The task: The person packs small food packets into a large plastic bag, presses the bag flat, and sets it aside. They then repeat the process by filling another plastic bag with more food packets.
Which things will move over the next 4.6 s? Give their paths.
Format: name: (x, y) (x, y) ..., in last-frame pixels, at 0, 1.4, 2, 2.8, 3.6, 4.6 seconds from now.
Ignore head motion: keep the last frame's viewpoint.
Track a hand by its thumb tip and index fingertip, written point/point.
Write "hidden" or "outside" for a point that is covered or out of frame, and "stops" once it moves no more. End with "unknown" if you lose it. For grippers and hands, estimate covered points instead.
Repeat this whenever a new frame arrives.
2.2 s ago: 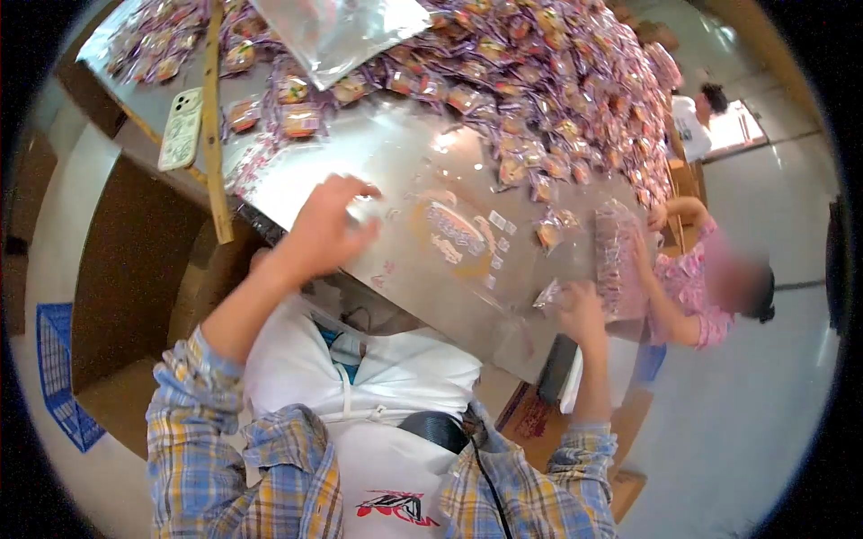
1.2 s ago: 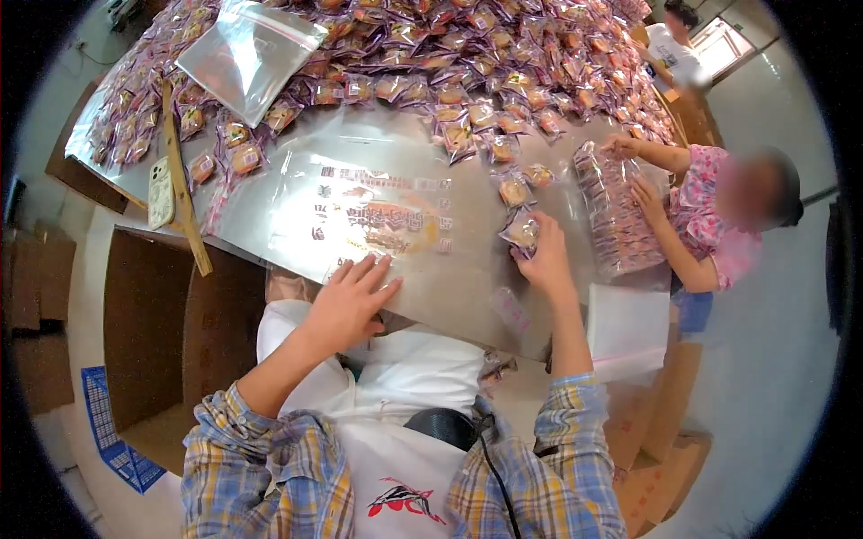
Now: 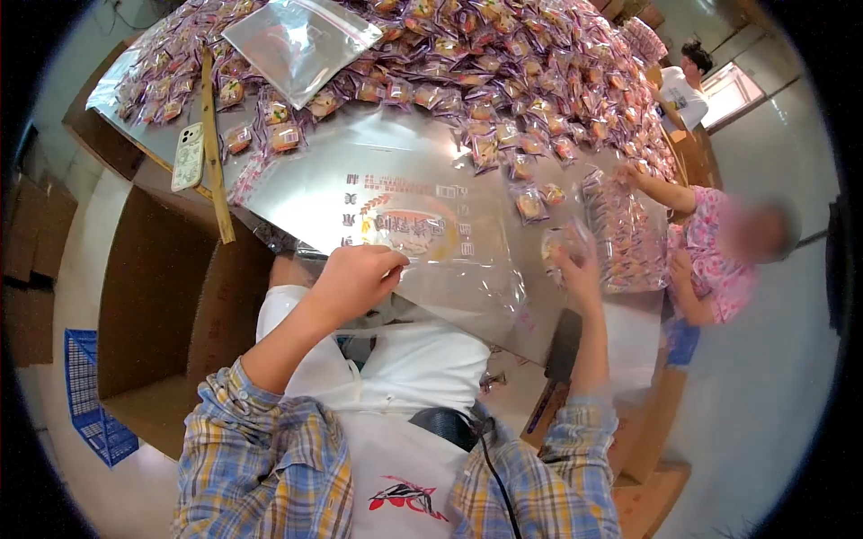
large clear printed plastic bag: (411, 236) (410, 226) (388, 210) (413, 256) (417, 250) (448, 232)
purple-edged pastry packet 1: (561, 248) (507, 342) (507, 355) (393, 326) (421, 300) (451, 262)
purple-edged pastry packet 2: (553, 248) (544, 300) (552, 309) hidden (424, 265) (442, 220)
purple-edged pastry packet 3: hidden (558, 321) (548, 333) hidden (450, 317) (483, 212)
left hand: (398, 272)/(401, 265) (379, 217)/(390, 179) (367, 180)/(364, 163) (393, 264)/(402, 240) (384, 268)/(391, 252) (362, 290)/(340, 247)
right hand: (552, 255)/(567, 232) (523, 350)/(529, 290) (522, 374)/(529, 296) (409, 317)/(387, 305) (425, 286)/(420, 271) (461, 221)/(465, 214)

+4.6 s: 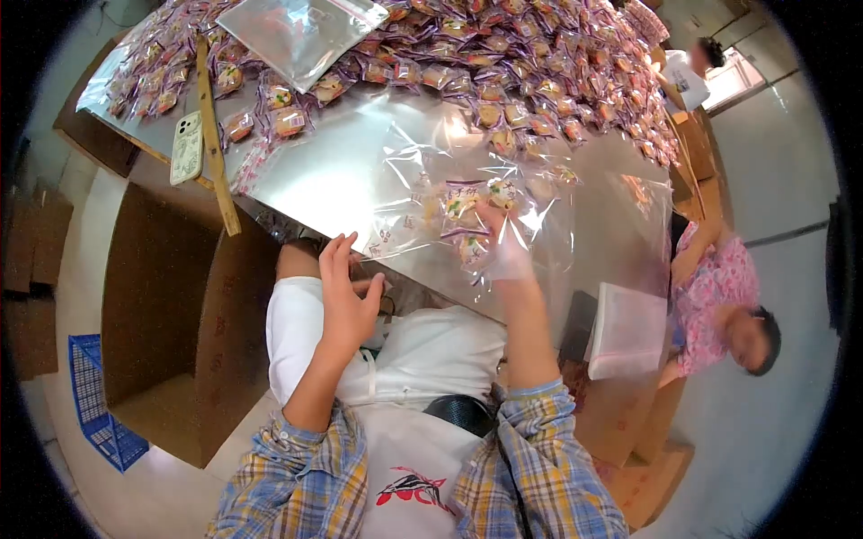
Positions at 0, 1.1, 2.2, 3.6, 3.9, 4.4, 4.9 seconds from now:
large clear printed plastic bag: (465, 216) (446, 235) (431, 237) (408, 240) stops
purple-edged pastry packet 1: (469, 247) (446, 249) (391, 224) (351, 189) (342, 181) (350, 177) (330, 186)
purple-edged pastry packet 2: (460, 203) (427, 211) stops
purple-edged pastry packet 3: (503, 195) (457, 232) stops
left hand: (380, 278)/(356, 235) (395, 293)/(395, 283) (396, 305)/(396, 291) (370, 307)/(359, 293) (380, 316)/(373, 305) (304, 212)/(286, 196) (318, 164)/(331, 169)
right hand: (480, 205)/(482, 197) (434, 271)/(450, 224) (382, 240)/(398, 201) (339, 209)/(360, 166) (324, 198)/(349, 157) (338, 197)/(362, 162) (322, 202)/(346, 171)

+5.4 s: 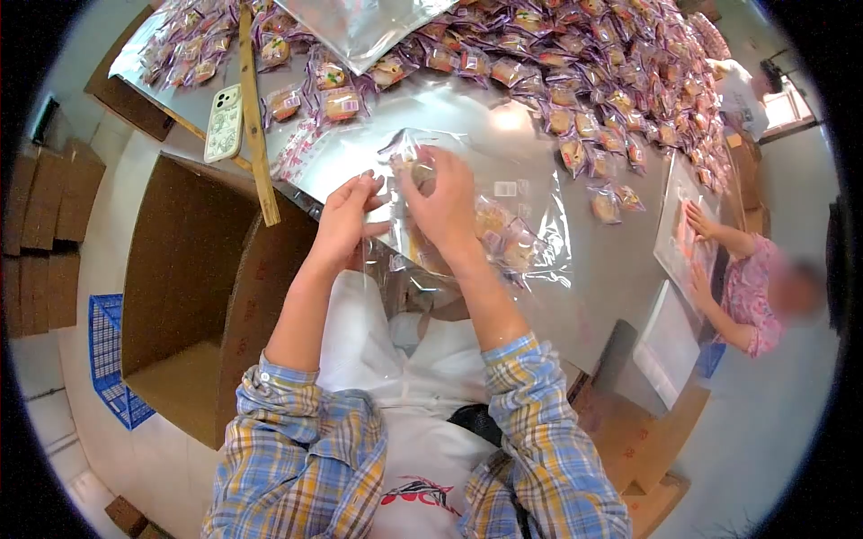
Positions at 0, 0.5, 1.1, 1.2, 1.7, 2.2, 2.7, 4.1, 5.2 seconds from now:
purple-edged pastry packet 1: (409, 162) (390, 180) (369, 160) (371, 161) (377, 155) (389, 161) (389, 161) (389, 161) (400, 157)
purple-edged pastry packet 2: (491, 220) (491, 220) (483, 218) (481, 218) (415, 165) (417, 164) (413, 165) (421, 163) (426, 164)
purple-edged pastry packet 3: (518, 249) (518, 249) (518, 249) (518, 249) (518, 249) (518, 249) (523, 264) (454, 186) (456, 179)
left hand: (366, 177)/(371, 172) (377, 166)/(380, 159) (374, 169)/(339, 134) (375, 170)/(345, 135) (375, 166)/(359, 139) (339, 184)/(324, 158) (441, 318)/(432, 278) (441, 238)/(419, 177) (437, 195)/(402, 171)
right hand: (402, 179)/(423, 151) (376, 196)/(397, 166) (434, 220)/(454, 177) (457, 222)/(480, 185) (402, 173)/(423, 155) (408, 184)/(431, 157) (447, 252)/(465, 207) (442, 206)/(476, 175) (443, 202)/(470, 173)

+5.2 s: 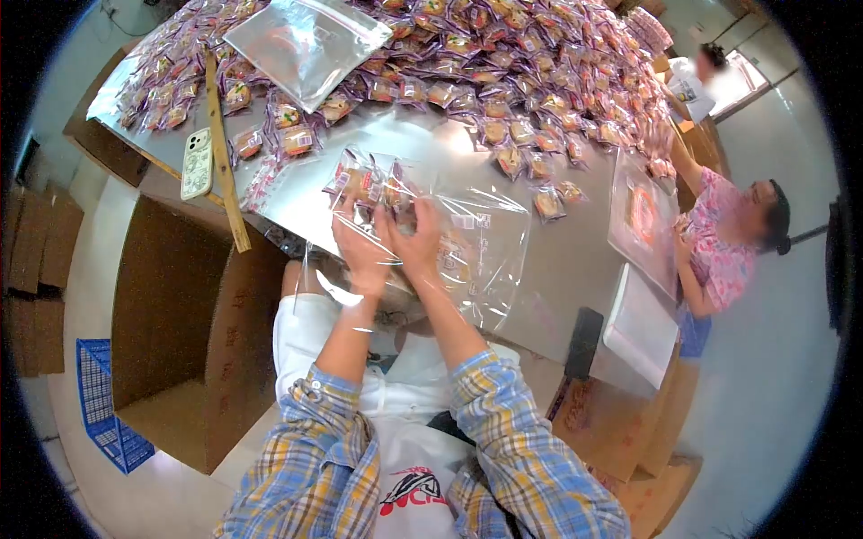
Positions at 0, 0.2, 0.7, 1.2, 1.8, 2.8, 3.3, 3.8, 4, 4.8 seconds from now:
purple-edged pastry packet 1: (345, 178) (350, 169) (355, 175) (367, 166) (373, 162) (362, 166) (349, 167) stops
purple-edged pastry packet 2: (369, 183) (373, 176) (376, 181) (386, 173) (391, 175) (383, 170) (370, 169) stops
purple-edged pastry packet 3: (396, 193) (402, 191) (404, 186) (407, 183) (412, 190) (408, 186) (398, 176) stops
left hand: (384, 209)/(351, 192) (380, 203)/(348, 181) (384, 205)/(336, 180) (380, 204)/(359, 178) (359, 204)/(373, 184) (406, 206)/(407, 186) (398, 200)/(397, 180) stops
right hand: (390, 216)/(411, 187) (391, 215)/(415, 188) (397, 212)/(414, 190) (393, 214)/(417, 188) (383, 208)/(423, 190) (407, 218)/(423, 189) (430, 215)/(443, 185) (439, 220)/(460, 186) (434, 215)/(454, 188) (442, 197)/(471, 168)

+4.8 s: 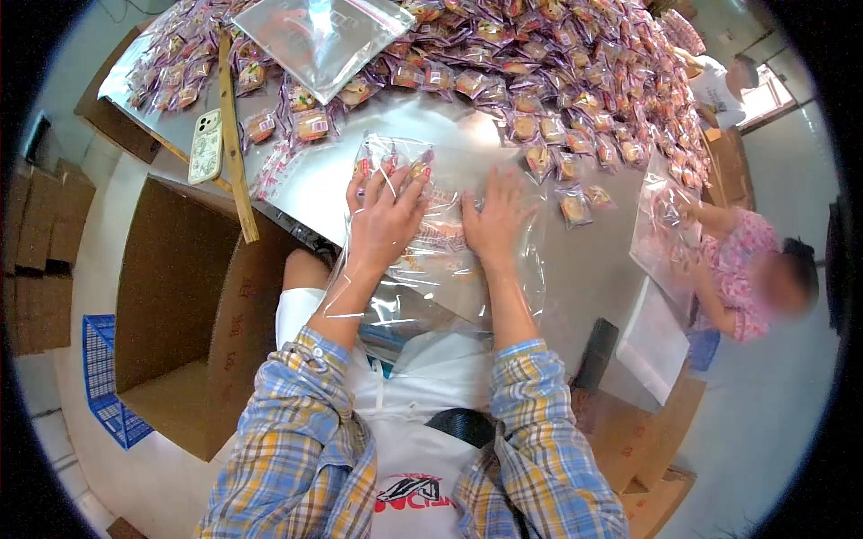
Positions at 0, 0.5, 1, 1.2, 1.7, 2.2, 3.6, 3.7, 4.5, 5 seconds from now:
purple-edged pastry packet 4: (574, 209) (574, 209) (574, 209) (574, 209) (574, 209) (574, 209) (574, 217) (567, 247) (580, 252) (589, 256)
purple-edged pastry packet 5: (599, 198) (599, 198) (599, 198) (599, 198) (599, 198) (599, 198) (599, 198) (599, 198) (574, 206) (569, 237)
right hand: (465, 195)/(498, 165) (461, 195)/(499, 168) (459, 198)/(492, 172) (462, 192)/(504, 167) (451, 238)/(483, 203) (571, 234)/(596, 209) (555, 226)/(589, 213) (553, 249)/(584, 228) (557, 208)/(581, 196) (602, 254)/(595, 233)

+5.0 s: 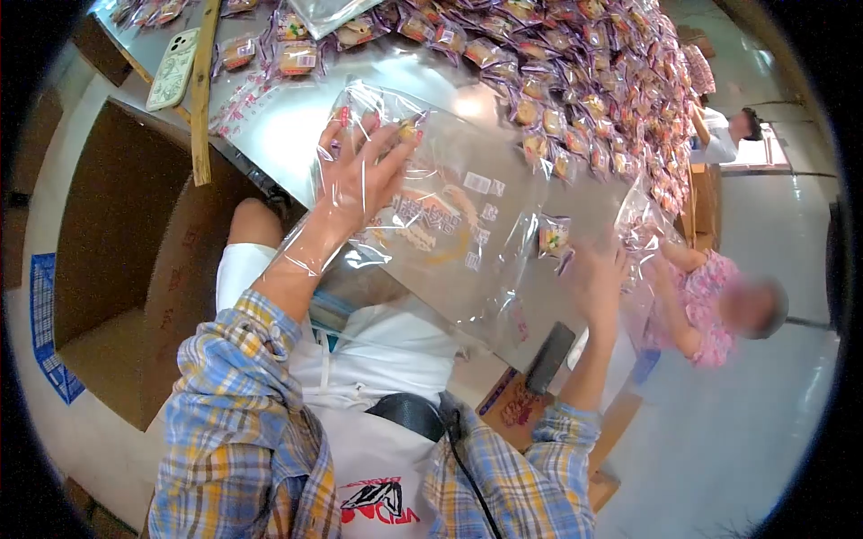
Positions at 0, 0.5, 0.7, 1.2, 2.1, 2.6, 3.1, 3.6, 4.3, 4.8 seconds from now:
purple-edged pastry packet 4: (569, 261) (568, 235) (562, 229) (565, 245) (522, 258) (541, 257) (548, 254) (552, 257) (553, 265) (555, 267)
purple-edged pastry packet 5: (552, 237) (548, 243) (550, 241) (532, 249) (491, 263) (525, 259) (522, 262) (527, 266) (535, 276) (542, 274)
right hand: (582, 262)/(580, 239) (574, 237)/(589, 221) (555, 234)/(578, 222) (553, 255)/(580, 232) (495, 283)/(506, 259) (522, 272)/(538, 255) (523, 271)/(541, 253) (512, 265)/(558, 255) (536, 275)/(555, 260) (553, 277)/(569, 259)

